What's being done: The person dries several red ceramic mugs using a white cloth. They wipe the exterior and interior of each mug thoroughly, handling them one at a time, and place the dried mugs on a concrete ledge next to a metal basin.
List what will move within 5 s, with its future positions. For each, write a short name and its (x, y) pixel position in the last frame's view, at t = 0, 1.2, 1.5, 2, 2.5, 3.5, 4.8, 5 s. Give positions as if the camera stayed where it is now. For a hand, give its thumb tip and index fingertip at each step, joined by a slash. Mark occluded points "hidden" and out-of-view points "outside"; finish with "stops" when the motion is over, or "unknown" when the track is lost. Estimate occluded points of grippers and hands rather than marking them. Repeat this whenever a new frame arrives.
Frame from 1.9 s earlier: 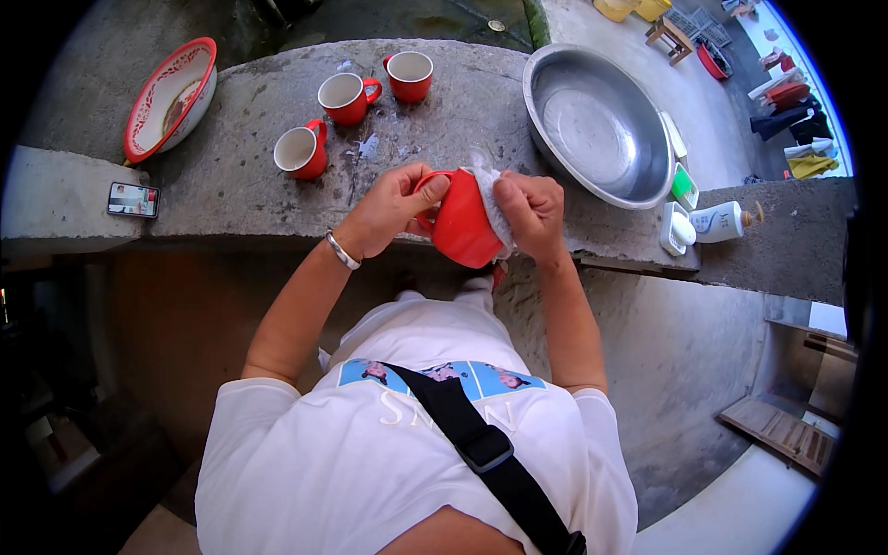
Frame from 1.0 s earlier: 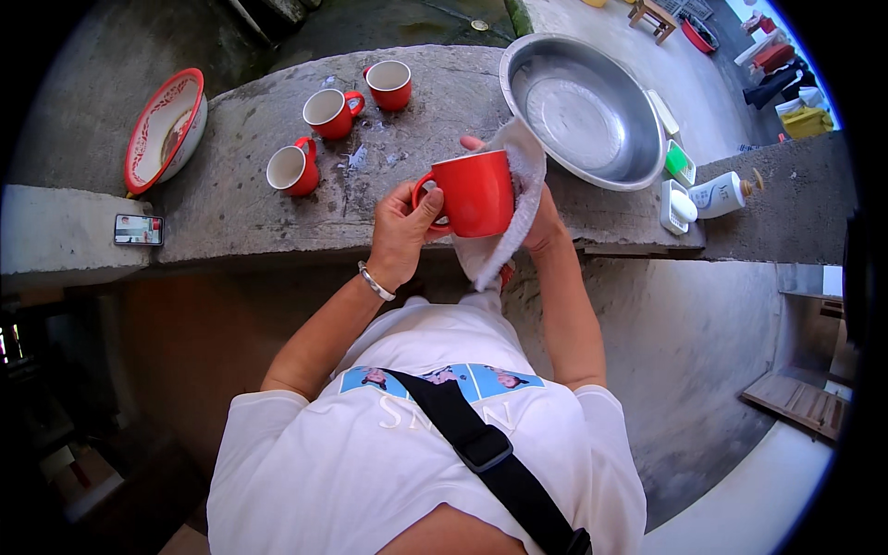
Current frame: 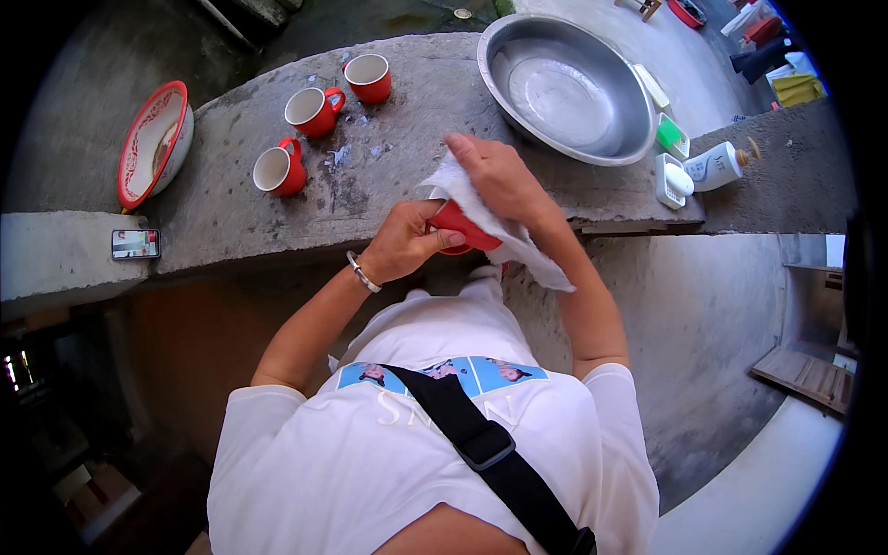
red ceramic mug: (461, 226) (445, 204) (439, 188) (429, 162) (438, 193) (421, 187) (438, 191) (433, 177)
white cloth: (486, 215) (473, 184) (419, 149) (457, 173) (458, 153) (491, 175) (484, 174) (467, 171)
left hand: (462, 239)/(464, 232) (453, 240)/(454, 228) (429, 211)/(437, 200) (427, 200)/(430, 173) (427, 223)/(436, 209) (426, 221)/(430, 206) (406, 227)/(424, 216) (427, 215)/(428, 195)
right hand: (456, 141)/(451, 149) (458, 142)/(460, 144) (424, 200)/(416, 166) (480, 139)/(455, 132) (452, 157)/(421, 135) (484, 151)/(456, 142) (440, 147)/(425, 147) (436, 153)/(442, 112)

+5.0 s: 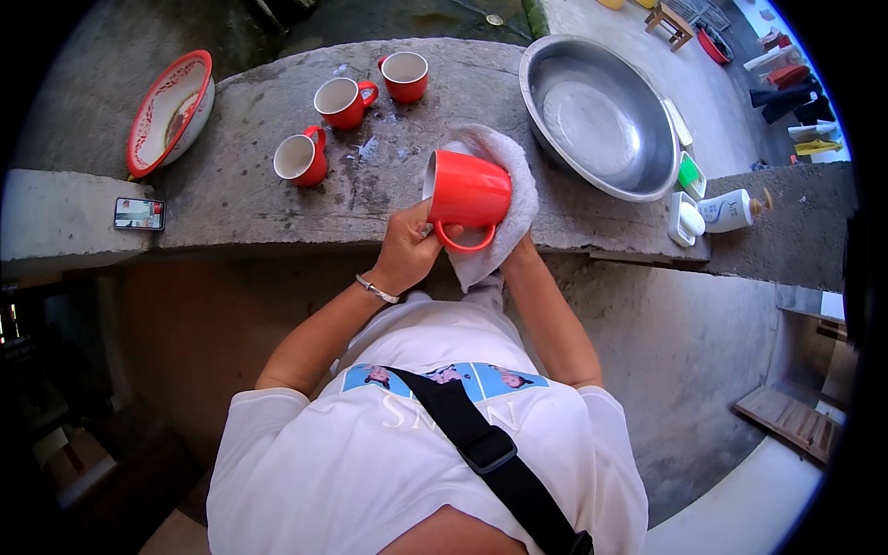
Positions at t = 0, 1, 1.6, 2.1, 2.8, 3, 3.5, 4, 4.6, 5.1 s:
red ceramic mug: (468, 191) (446, 168) (433, 163) (473, 221) (436, 201) (458, 211) (447, 184) (421, 184) (412, 219) (423, 238)
white cloth: (508, 194) (478, 230) (484, 220) (512, 186) (475, 204) (506, 198) (486, 218) (453, 208) (485, 195) (448, 205)
left hand: (456, 229)/(460, 209) (450, 205)/(453, 186) (437, 192)/(435, 173) (452, 242)/(465, 220) (446, 214)/(456, 195) (441, 237)/(456, 224) (391, 164)/(415, 150) (428, 177)/(422, 163) (397, 158)/(422, 174) (433, 178)/(442, 179)
right hand: (480, 171)/(491, 130) (460, 181)/(467, 150) (474, 194)/(474, 174) (459, 203)/(438, 162) (449, 202)/(455, 152) (463, 212)/(456, 156) (444, 188)/(480, 154) (433, 184)/(434, 168) (500, 236)/(503, 151) (444, 214)/(436, 172)

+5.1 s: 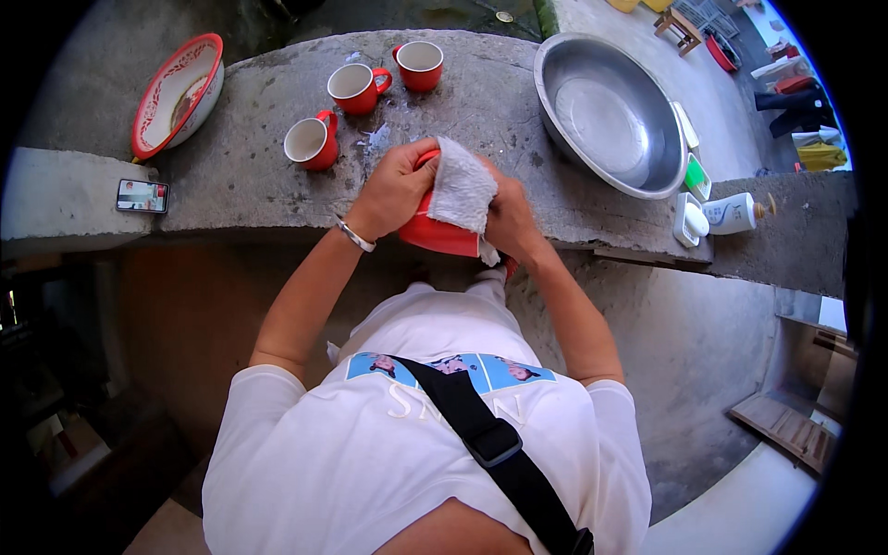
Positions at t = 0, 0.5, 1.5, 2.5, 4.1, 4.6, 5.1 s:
red ceramic mug: (437, 222) (457, 205) (449, 195) (479, 187) (467, 135) (465, 147) (481, 84)
white cloth: (462, 190) (503, 152) (493, 177) (487, 263) (499, 168) (487, 188) (532, 239)
left hand: (449, 162)/(458, 165) (459, 177)/(456, 170) (474, 168)/(467, 151) (487, 225)/(459, 122) (459, 183)/(442, 179) (435, 161)/(436, 167) (458, 94)/(462, 101)
right hand: (457, 199)/(452, 157) (467, 193)/(472, 177) (481, 183)/(487, 160) (471, 178)/(462, 159) (521, 144)/(486, 136) (518, 209)/(497, 184) (554, 236)/(550, 218)

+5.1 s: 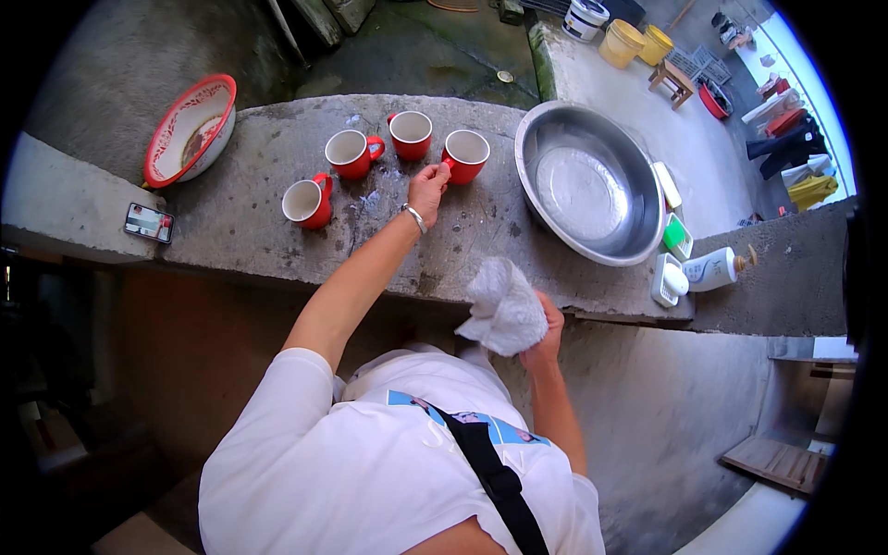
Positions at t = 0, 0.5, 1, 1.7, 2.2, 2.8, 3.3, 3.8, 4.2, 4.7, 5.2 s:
red ceramic mug: (411, 136) (411, 136) (403, 131) hidden hidden hidden (445, 268) (441, 260) (437, 254) (412, 276) (426, 287)
white cloth: (502, 307) (527, 308) (542, 298) (440, 240) (421, 238) (427, 249) (450, 230) (430, 233) (488, 214) (428, 249) (441, 245)
left hand: (445, 163)/(449, 169) (439, 162)/(429, 154) (411, 151)/(408, 143) (447, 263)/(451, 241) (431, 276)/(434, 254) (434, 287)/(444, 278) (439, 290)/(449, 281) (433, 279)/(444, 253) (433, 285)/(443, 259) (425, 285)/(429, 268) (433, 293)/(436, 287)
right hand: (523, 305)/(520, 287) (559, 305)/(554, 284) (591, 306)/(564, 278) (422, 280)/(428, 225) (415, 285)/(426, 238) (436, 238)/(441, 221) (462, 218)/(452, 219) (434, 266)/(437, 242) (509, 213)/(490, 201) (434, 262)/(428, 246) (437, 278)/(431, 245)

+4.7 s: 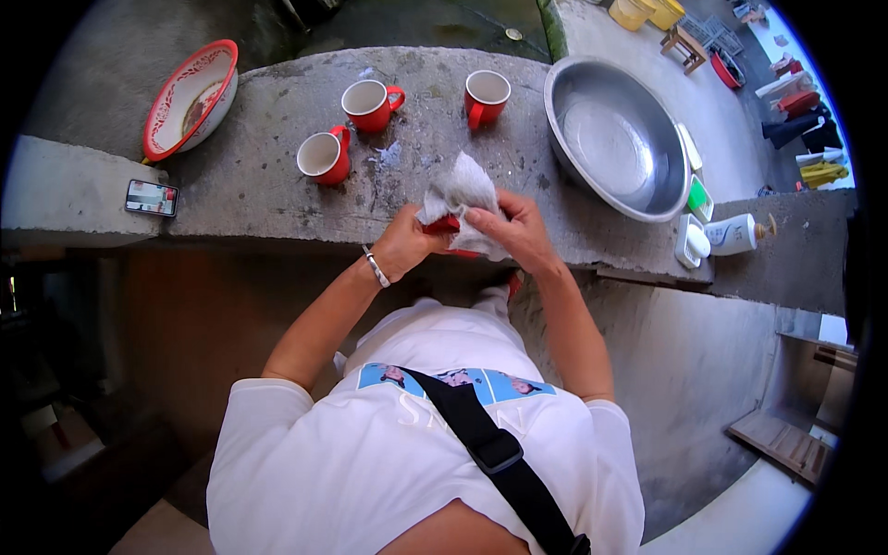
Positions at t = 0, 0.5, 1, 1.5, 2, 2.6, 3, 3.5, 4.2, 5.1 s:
red ceramic mug: (447, 228) (463, 238) (456, 235) (481, 241) (480, 248) (453, 241) (453, 181) (451, 212) (441, 172) (416, 204)
white cloth: (463, 198) (475, 196) (475, 194) (479, 195) (473, 201) (450, 195) (507, 184) (471, 176) (469, 209) (446, 230)
left hand: (458, 238)/(462, 221) (468, 246)/(470, 239) (460, 250)/(465, 240) (469, 264)/(477, 253) (462, 266)/(475, 253) (455, 248)/(464, 234) (454, 207)/(454, 184) (463, 222)/(467, 211) (420, 178)/(433, 158) (408, 172)/(428, 174)
right hand: (471, 212)/(463, 196) (472, 230)/(464, 196) (474, 229)/(465, 208) (494, 183)/(469, 197) (481, 186)/(460, 188) (465, 205)/(446, 191) (502, 186)/(481, 173) (479, 197)/(466, 167) (488, 179)/(471, 179) (433, 257)/(432, 232)

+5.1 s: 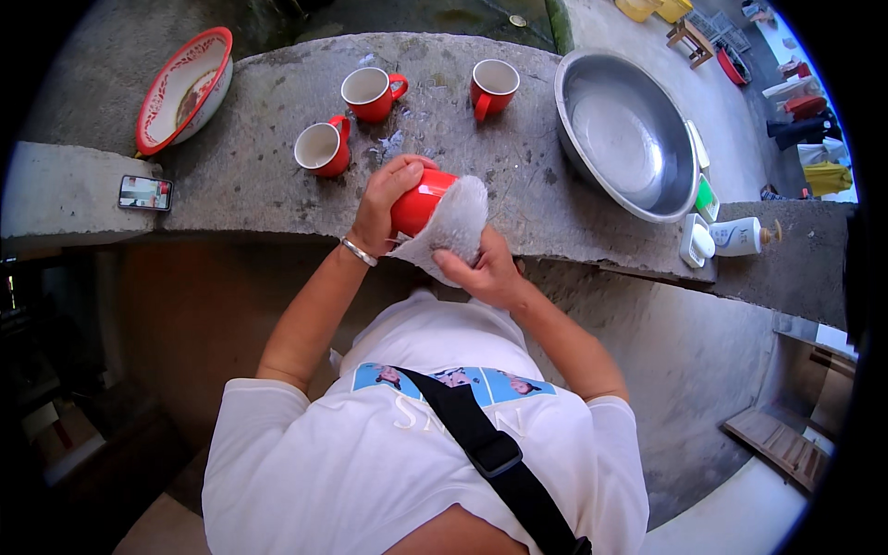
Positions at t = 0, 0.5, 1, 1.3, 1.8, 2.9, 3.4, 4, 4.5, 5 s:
red ceramic mug: (420, 201) (434, 182) (425, 186) (443, 196) (457, 200) (459, 218) (468, 211) (452, 220) (454, 221) (459, 215)
white cloth: (452, 229) (468, 223) (482, 231) (449, 257) (455, 277) (474, 280) stops
left hand: (413, 168)/(433, 168) (419, 173)/(432, 136) (397, 163)/(414, 147) (421, 168)/(439, 151) (447, 202)/(451, 153) (452, 197)/(469, 174) (412, 188)/(455, 170) (434, 244)/(448, 170) (437, 196)/(456, 174) (409, 202)/(444, 171)
right hand: (439, 258)/(437, 230) (457, 252)/(448, 213) (480, 235)/(484, 191) (431, 259)/(435, 205) (445, 251)/(452, 210) (465, 243)/(461, 219) (460, 254)/(461, 225) (473, 235)/(458, 203) (454, 244)/(451, 219) (453, 255)/(454, 222)

